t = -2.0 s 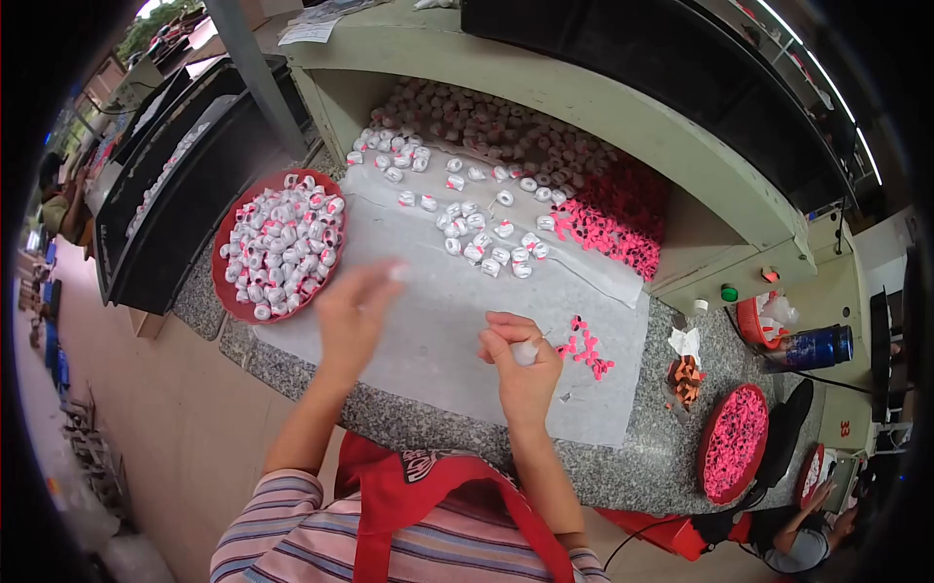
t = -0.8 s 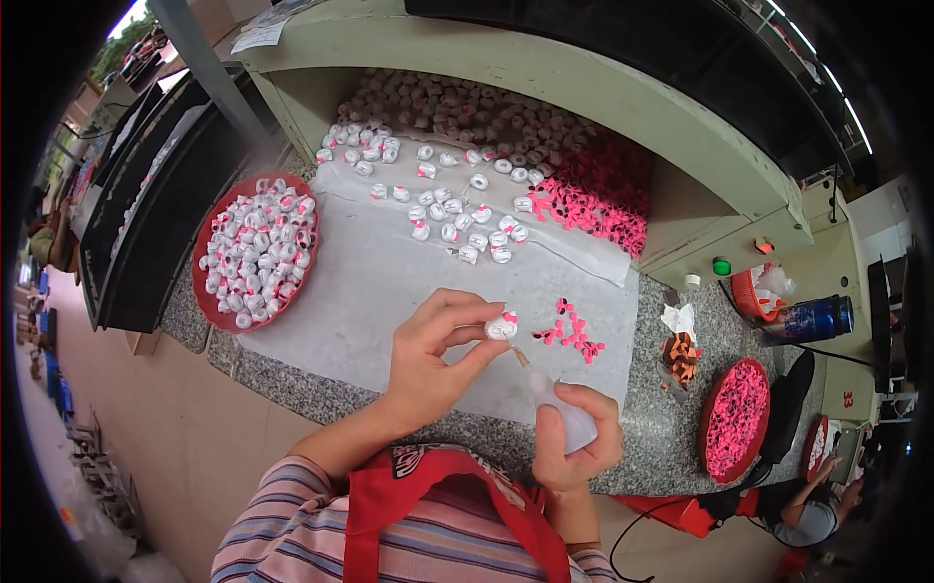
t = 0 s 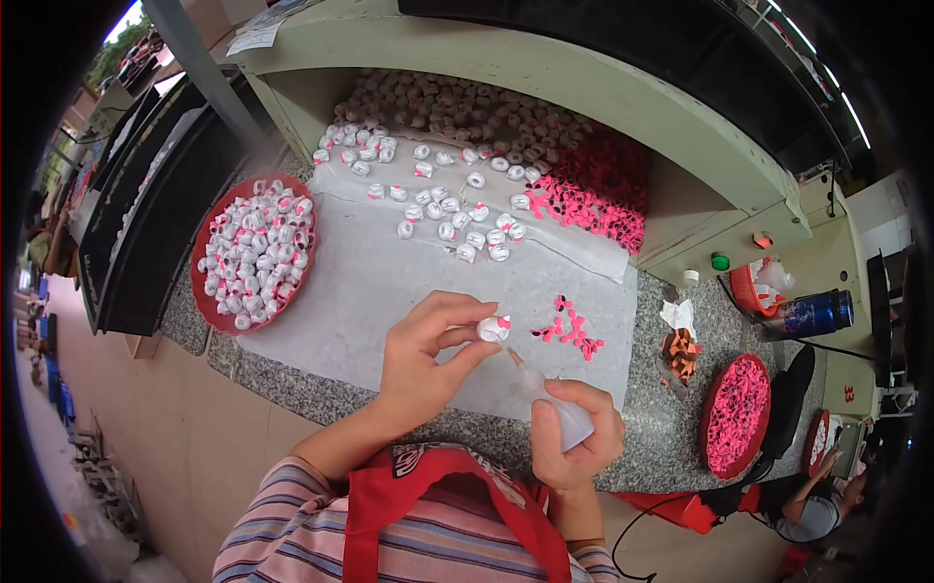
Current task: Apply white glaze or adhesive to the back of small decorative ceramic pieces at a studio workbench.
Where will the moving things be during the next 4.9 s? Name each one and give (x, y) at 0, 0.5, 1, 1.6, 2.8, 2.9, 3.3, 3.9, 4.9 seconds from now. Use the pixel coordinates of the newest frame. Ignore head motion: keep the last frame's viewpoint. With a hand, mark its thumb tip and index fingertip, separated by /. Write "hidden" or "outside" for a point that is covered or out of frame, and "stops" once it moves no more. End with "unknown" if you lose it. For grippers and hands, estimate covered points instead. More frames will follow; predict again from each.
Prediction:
translucent glue bottle: (560, 414) (570, 415) (585, 397) (579, 296) (542, 366) (528, 360) (445, 333) (541, 351) (564, 422)
small white ceramic piece: (493, 329) (493, 330) (492, 329) (490, 331) (481, 340) (465, 336) (352, 295) hidden hidden
small white ceramic piece: (406, 229) (406, 229) (406, 229) (406, 229) (406, 229) (406, 229) (406, 229) (417, 243) (498, 333)
tiny pink decoration: hidden hidden hidden hidden (494, 343) (480, 339) (372, 294) hidden hidden
left hand: (487, 345)/(489, 308) (488, 350)/(492, 305) (488, 349)/(494, 305) (489, 349)/(495, 311) (477, 348)/(488, 325) (464, 344)/(474, 321) (352, 300)/(353, 280) (434, 252)/(434, 238) (493, 347)/(497, 315)
right hand: (539, 402)/(555, 385) (547, 405)/(562, 388) (565, 385)/(574, 370) (567, 305)/(578, 294) (492, 353)/(500, 334) (479, 347)/(485, 334) (412, 320)/(413, 311) (522, 353)/(548, 326) (543, 409)/(559, 389)

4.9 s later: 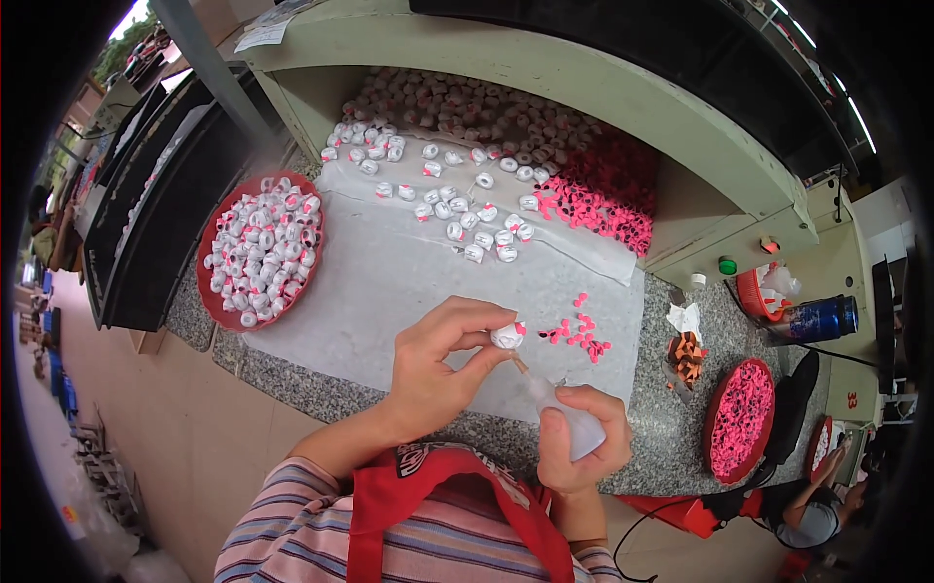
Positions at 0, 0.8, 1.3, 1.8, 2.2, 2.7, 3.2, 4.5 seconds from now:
translucent glue bottle: (571, 424) (584, 424) (619, 330) (605, 298) (583, 361) (580, 375) (572, 377) (568, 355)
small white ceramic piece: (423, 211) (423, 211) (423, 211) (423, 211) (423, 211) (423, 211) (423, 211) (441, 232)
right hand: (550, 411)/(566, 391) (559, 408)/(584, 392) (614, 330)/(615, 321) (582, 299)/(590, 297) (525, 348)/(538, 341) (522, 360)/(541, 343) (517, 357)/(537, 337) (537, 356)/(564, 326)

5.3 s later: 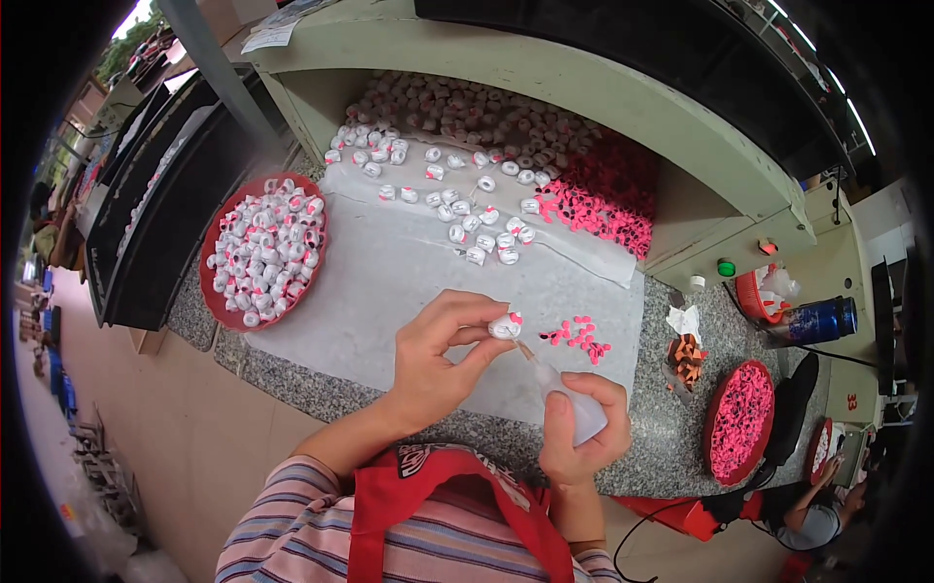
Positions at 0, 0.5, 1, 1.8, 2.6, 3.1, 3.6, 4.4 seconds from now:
translucent glue bottle: (575, 408) (573, 414) (581, 414) (588, 337) (578, 370) (568, 384) (486, 337) (569, 353)
small white ceramic piece: (505, 326) (501, 325) (503, 327) (512, 334) (523, 339) (515, 348) (425, 317) hidden
tiny pink decoration: hidden hidden hidden hidden (518, 346) (520, 354) (440, 317) hidden
left hand: (499, 341)/(501, 307) (495, 339)/(497, 307) (497, 346)/(499, 307) (506, 350)/(511, 310) (507, 357)/(521, 324) (504, 361)/(515, 337) (424, 326)/(429, 303) (452, 251)/(464, 228)
right hand: (553, 397)/(569, 379) (552, 396)/(565, 383) (554, 397)/(576, 384) (566, 338)/(577, 326) (529, 355)/(541, 350) (521, 360)/(537, 357) (444, 327)/(459, 324) (549, 357)/(569, 335)

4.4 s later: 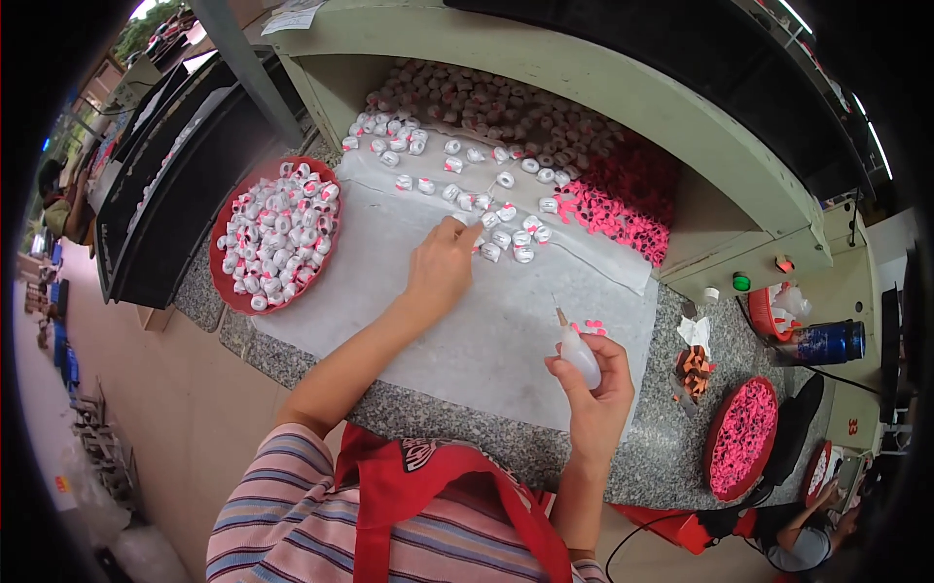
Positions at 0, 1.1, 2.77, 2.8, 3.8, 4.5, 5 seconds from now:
translucent glue bottle: (578, 357) (590, 429) (631, 342) (623, 337) (573, 376) (499, 326) (529, 347)
small white ceramic piece: hidden (524, 340) (516, 336) (519, 336) (523, 337) (432, 299) hidden
tiny pink decoration: hidden hidden hidden hidden (529, 344) (447, 301) hidden
left hand: (465, 246)/(478, 224) (516, 354)/(525, 318) (506, 354)/(513, 314) (508, 355)/(515, 316) (511, 352)/(526, 321) (422, 305)/(429, 285) (372, 220)/(374, 198)
right hand: (557, 360)/(579, 339) (571, 415)/(587, 397) (618, 336)/(619, 323) (609, 330)/(612, 318) (533, 357)/(544, 356) (458, 317)/(471, 318) (484, 338)/(499, 332)

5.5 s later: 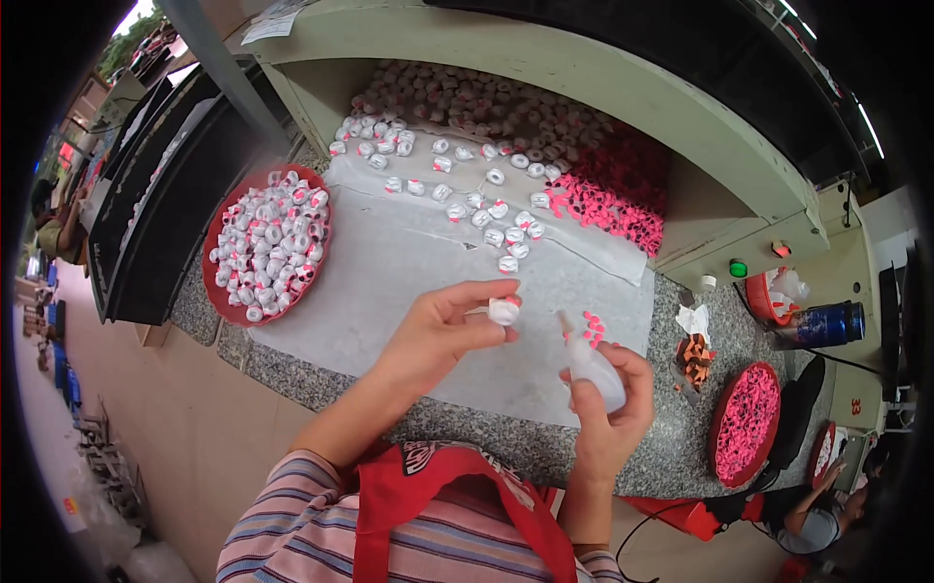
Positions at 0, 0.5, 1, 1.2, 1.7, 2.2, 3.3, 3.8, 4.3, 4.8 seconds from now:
translucent glue bottle: (594, 373) (588, 424) (588, 424) (578, 429) (589, 432) (590, 434) (625, 341) (579, 374) (576, 389) (563, 389)
small white ceramic piece: (504, 310) (518, 339) (518, 339) (513, 339) (517, 343) (516, 342) (519, 332) (523, 356) (521, 358) (508, 358)
tiny pink decoration: hidden hidden hidden hidden hidden hidden (592, 317) (523, 366) (529, 361) (517, 360)
left hand: (497, 317)/(506, 287) (514, 356)/(520, 317) (514, 355)/(523, 316) (505, 355)/(515, 321) (509, 363)/(515, 319) (507, 363)/(515, 318) (517, 347)/(520, 311) (504, 363)/(532, 341) (513, 368)/(531, 342) (497, 360)/(514, 338)
right hand: (578, 381)/(600, 353) (568, 414)/(582, 392) (569, 412)/(582, 391) (562, 414)/(574, 395) (569, 420)/(582, 402) (571, 419)/(580, 400) (592, 330)/(593, 316) (536, 374)/(562, 355) (533, 371)/(560, 371) (522, 369)/(549, 369)

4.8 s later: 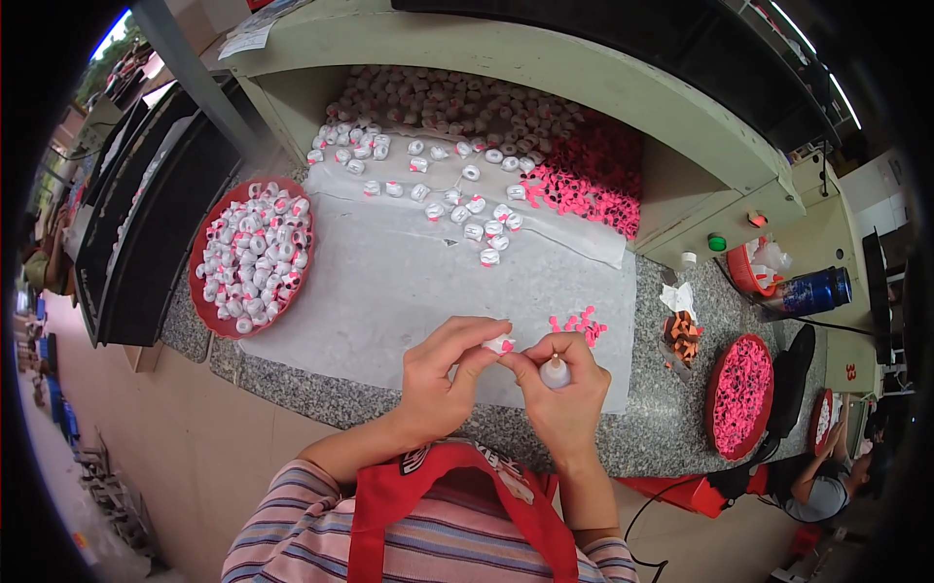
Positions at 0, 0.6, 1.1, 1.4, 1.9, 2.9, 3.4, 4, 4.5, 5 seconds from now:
translucent glue bottle: (555, 372) (469, 321) (542, 340) (586, 356) (585, 415) (589, 416) (592, 413) (566, 308) (580, 360) (567, 374)
small white ceramic piece: (498, 344) (357, 270) hidden hidden hidden hidden hidden hidden hidden hidden
small white ceramic piece: (433, 211) (433, 211) (477, 260) (512, 300) (509, 331) (510, 335) (511, 335) (496, 324) (520, 336) (511, 341)
left hand: (487, 348)/(501, 325) (347, 275)/(341, 256) (429, 223)/(435, 199) (507, 314)/(518, 272) (510, 347)/(510, 311) (508, 357)/(508, 317) (508, 358)/(510, 315) (493, 345)/(495, 303) (507, 354)/(519, 320) (499, 352)/(510, 321)
right hand: (512, 355)/(538, 353) (436, 324)/(453, 320) (514, 339)/(534, 316) (569, 363)/(586, 334) (561, 399)/(582, 383) (562, 401)/(580, 386) (570, 399)/(581, 384) (555, 320)/(574, 318) (531, 352)/(543, 346) (520, 352)/(537, 349)

